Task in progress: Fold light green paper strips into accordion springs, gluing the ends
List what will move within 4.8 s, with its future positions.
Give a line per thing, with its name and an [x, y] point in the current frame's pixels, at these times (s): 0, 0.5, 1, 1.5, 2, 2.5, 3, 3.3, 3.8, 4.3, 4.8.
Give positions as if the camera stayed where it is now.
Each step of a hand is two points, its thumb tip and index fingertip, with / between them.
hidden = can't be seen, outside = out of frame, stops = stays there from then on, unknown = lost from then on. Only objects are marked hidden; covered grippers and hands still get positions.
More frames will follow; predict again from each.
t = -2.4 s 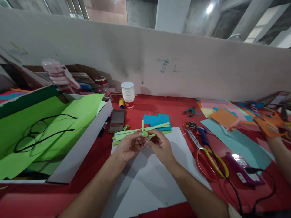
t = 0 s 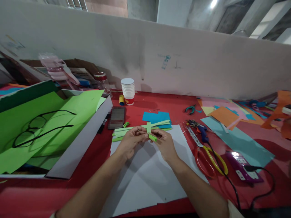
left hand: [150, 135]/[145, 131] [148, 133]/[144, 129] [148, 136]/[148, 134] [147, 132]/[143, 133] [148, 132]/[144, 131] [149, 132]/[148, 129] [149, 132]/[147, 129] [149, 132]/[147, 130] [148, 131]/[145, 127] [148, 131]/[145, 126] [145, 131]/[142, 126]
right hand: [149, 135]/[149, 133] [149, 136]/[147, 129] [150, 134]/[150, 139] [147, 137]/[148, 133] [149, 136]/[147, 134] [149, 134]/[147, 132] stops

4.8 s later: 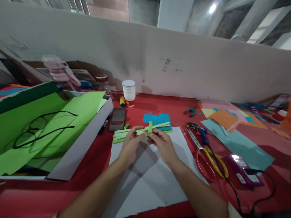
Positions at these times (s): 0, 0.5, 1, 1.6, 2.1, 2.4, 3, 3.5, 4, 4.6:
left hand: [146, 133]/[143, 128] [149, 137]/[147, 132] [151, 134]/[147, 132] [149, 132]/[146, 130] [152, 136]/[152, 135] [151, 136]/[150, 136] [150, 135]/[148, 137] [149, 135]/[147, 136] [150, 136]/[147, 133] [149, 135]/[147, 130]

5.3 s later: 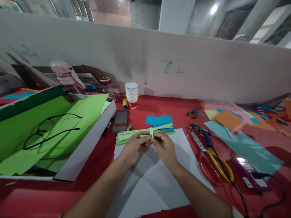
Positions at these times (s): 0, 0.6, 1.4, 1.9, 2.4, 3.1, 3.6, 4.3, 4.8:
left hand: [152, 136]/[150, 134] [151, 136]/[148, 131] [151, 135]/[147, 133] [153, 136]/[150, 137] [143, 133]/[148, 134] [152, 139]/[150, 135] [152, 136]/[150, 135] [152, 134]/[154, 137] [154, 136]/[152, 139]

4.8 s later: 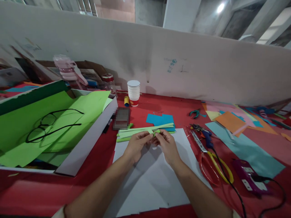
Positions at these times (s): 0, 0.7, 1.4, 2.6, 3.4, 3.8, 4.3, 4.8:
left hand: [154, 135]/[153, 138] [153, 136]/[149, 133] [151, 138]/[147, 132] [153, 140]/[149, 133] [152, 134]/[150, 134] [152, 134]/[150, 135] [152, 135]/[151, 135] [145, 129]/[149, 131]
right hand: [156, 133]/[155, 135] [150, 141]/[151, 135] [151, 139]/[150, 138] [157, 132]/[154, 138] [151, 137]/[150, 136] [152, 137]/[151, 135] [152, 137]/[153, 135] [155, 134]/[155, 135]

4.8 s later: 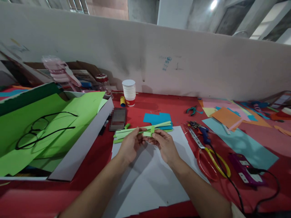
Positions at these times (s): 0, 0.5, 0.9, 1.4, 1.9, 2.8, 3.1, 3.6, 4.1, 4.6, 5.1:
left hand: [142, 128]/[146, 130] [151, 136]/[148, 132] [149, 135]/[148, 132] [149, 133]/[146, 131] [150, 136]/[147, 135] [151, 139]/[146, 137] [149, 137]/[145, 135] [150, 137]/[145, 135] [150, 136]/[145, 135] [150, 137]/[146, 135] [149, 135]/[143, 133]
right hand: [152, 133]/[152, 134] [151, 135]/[152, 135] [150, 136]/[149, 134] [150, 135]/[148, 132] [150, 136]/[149, 135] [151, 135]/[150, 138] [147, 140]/[150, 135] [148, 140]/[149, 137] [148, 140]/[148, 137] [148, 140]/[147, 137] [149, 137]/[149, 135]

